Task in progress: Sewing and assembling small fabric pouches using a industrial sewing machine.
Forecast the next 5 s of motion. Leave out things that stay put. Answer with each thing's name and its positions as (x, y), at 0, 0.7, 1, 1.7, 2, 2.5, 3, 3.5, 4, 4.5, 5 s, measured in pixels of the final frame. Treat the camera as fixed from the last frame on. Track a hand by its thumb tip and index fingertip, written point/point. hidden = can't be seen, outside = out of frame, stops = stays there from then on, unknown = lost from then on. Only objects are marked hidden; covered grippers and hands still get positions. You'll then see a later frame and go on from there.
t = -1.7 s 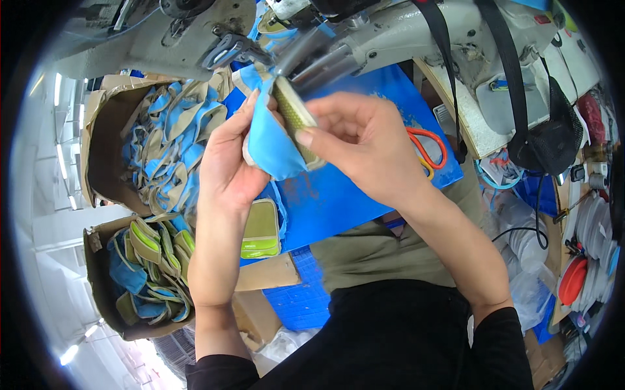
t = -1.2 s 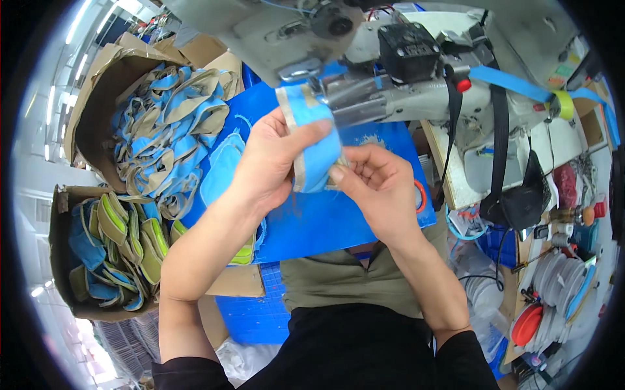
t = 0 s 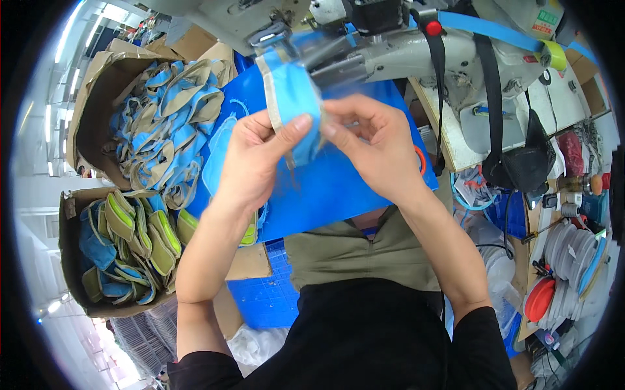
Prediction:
blue and olive fabric pouch: (294, 107) (289, 96) (288, 104) (289, 96) (290, 93) (293, 95) (299, 98) (309, 117) (300, 125) (307, 113) (306, 117)
left hand: (306, 119)/(316, 114) (292, 95)/(301, 89) (291, 98)/(299, 87) (306, 118)/(302, 98) (309, 121)/(306, 99) (304, 94)/(303, 78) (309, 93)/(301, 75) (304, 76)/(300, 63) (304, 85)/(299, 68) (325, 107)/(314, 86) (341, 143)/(339, 127)
right hand: (326, 127)/(323, 110) (321, 107)/(318, 88) (324, 105)/(318, 89) (319, 107)/(315, 95) (311, 110)/(313, 104) (309, 113)/(316, 99) (315, 118)/(321, 105) (320, 116)/(322, 98) (327, 122)/(323, 103) (399, 76)/(392, 76) (320, 97)/(320, 89)

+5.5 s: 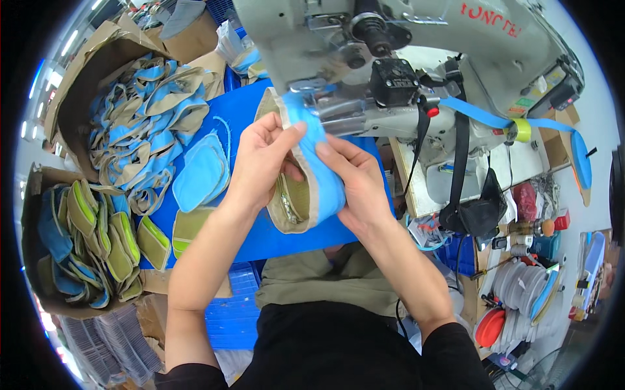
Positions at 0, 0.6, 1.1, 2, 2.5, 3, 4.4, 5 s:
blue and olive fabric pouch: (306, 164) (295, 148) (299, 126) (255, 158) (266, 183) (272, 195) (312, 320) (310, 282)
red and yellow handled scissors: (378, 201) (378, 201) (378, 201) (378, 201) (355, 210) (322, 223) (346, 194) (346, 194)
left hand: (304, 123)/(306, 124) (302, 117)/(304, 114) (295, 110)/(296, 107) (244, 159)/(254, 150) (243, 177)/(259, 157) (234, 184)/(259, 171) (279, 315)/(307, 311) (272, 288)/(293, 275)
right hand: (324, 146)/(312, 136) (327, 148)/(315, 137) (364, 139)/(364, 128) (594, 124)/(595, 116) (367, 226)/(370, 192) (316, 229)/(330, 206) (328, 285)/(350, 292) (335, 253)/(350, 265)

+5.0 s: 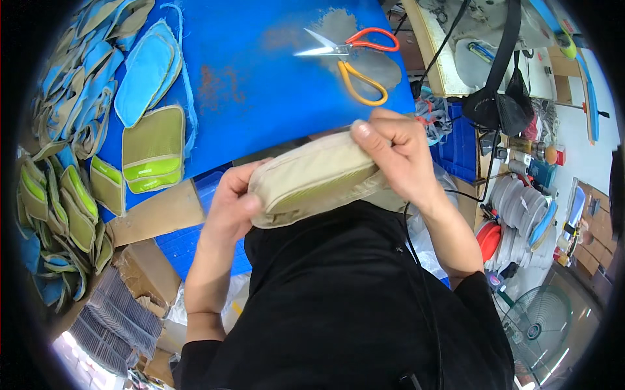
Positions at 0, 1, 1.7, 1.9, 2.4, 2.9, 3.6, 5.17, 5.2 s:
blue and olive fabric pouch: (317, 181) (358, 168) (374, 82) (373, 100) (370, 108) (336, 116) (350, 162) (348, 154) (348, 154)
left hand: (258, 200)/(287, 174) (337, 158)/(357, 167) (322, 144)/(286, 98) (292, 121)/(292, 99) (298, 132)/(292, 98) (256, 126)/(241, 99) (310, 147)/(329, 113) (288, 148)/(290, 136) (288, 147)/(290, 136)
right hand: (355, 132)/(373, 151) (385, 116)/(407, 145) (491, 89)/(443, 54) (479, 109)/(440, 78) (471, 122)/(436, 90) (408, 133)/(394, 93) (380, 171)/(384, 164) (431, 137)/(421, 162) (429, 140)/(419, 165)

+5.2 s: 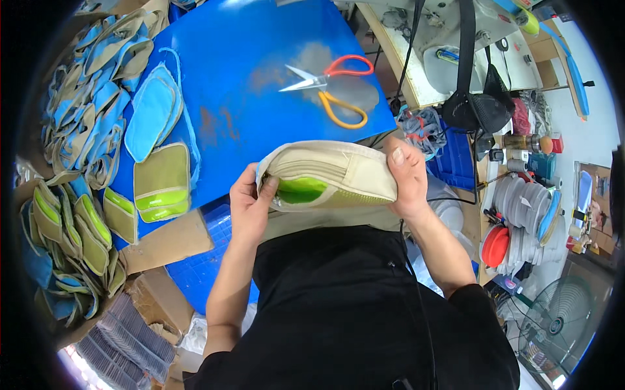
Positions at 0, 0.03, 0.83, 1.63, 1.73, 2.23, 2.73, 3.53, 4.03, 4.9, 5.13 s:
blue and olive fabric pouch: (327, 175) (327, 175) (326, 204) (342, 211) (341, 211) (315, 195) (323, 181) (299, 182) (274, 166) (211, 67) (193, 9)
left hand: (278, 176)/(278, 167) (278, 176)/(278, 167) (284, 182)/(293, 171) (315, 199)/(342, 189) (314, 197)/(341, 188) (240, 168)/(264, 159) (296, 217)/(275, 173) (247, 208)/(253, 173) (234, 181)/(236, 165) (161, 55)/(165, 43) outside
right hand: (394, 146)/(393, 171) (393, 150)/(393, 174) (338, 190)/(355, 200) (366, 158)/(365, 171) (364, 158)/(363, 169) (392, 144)/(356, 142) (411, 128)/(366, 123) (373, 184)/(350, 152) (330, 131)/(320, 115) (306, 85)/(315, 63) (310, 110)/(319, 75)

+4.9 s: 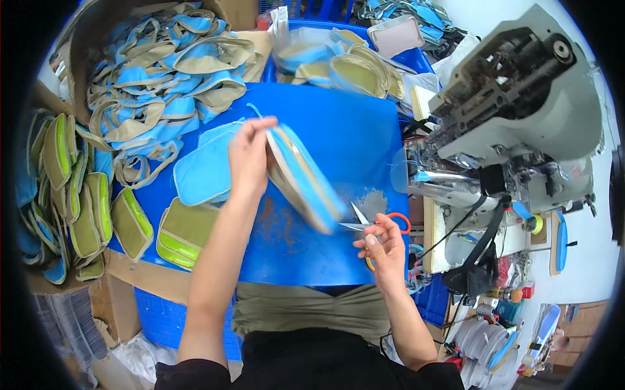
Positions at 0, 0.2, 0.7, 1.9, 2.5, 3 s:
blue and olive fabric pouch: (305, 178) (316, 110) (366, 74) stops
red and yellow handled scissors: (374, 229) (374, 229) (374, 229) (440, 256) (411, 250) (384, 275)
left hand: (265, 130)/(274, 120) (288, 53)/(294, 46) (397, 179)/(391, 145) (411, 173)/(406, 172) (413, 168)/(406, 169) (407, 168)/(398, 167)
right hand: (369, 236)/(378, 216) (362, 255)/(378, 229) (380, 264)/(395, 237) (454, 283)/(431, 222) (416, 271)/(420, 220) (373, 301)/(394, 256)

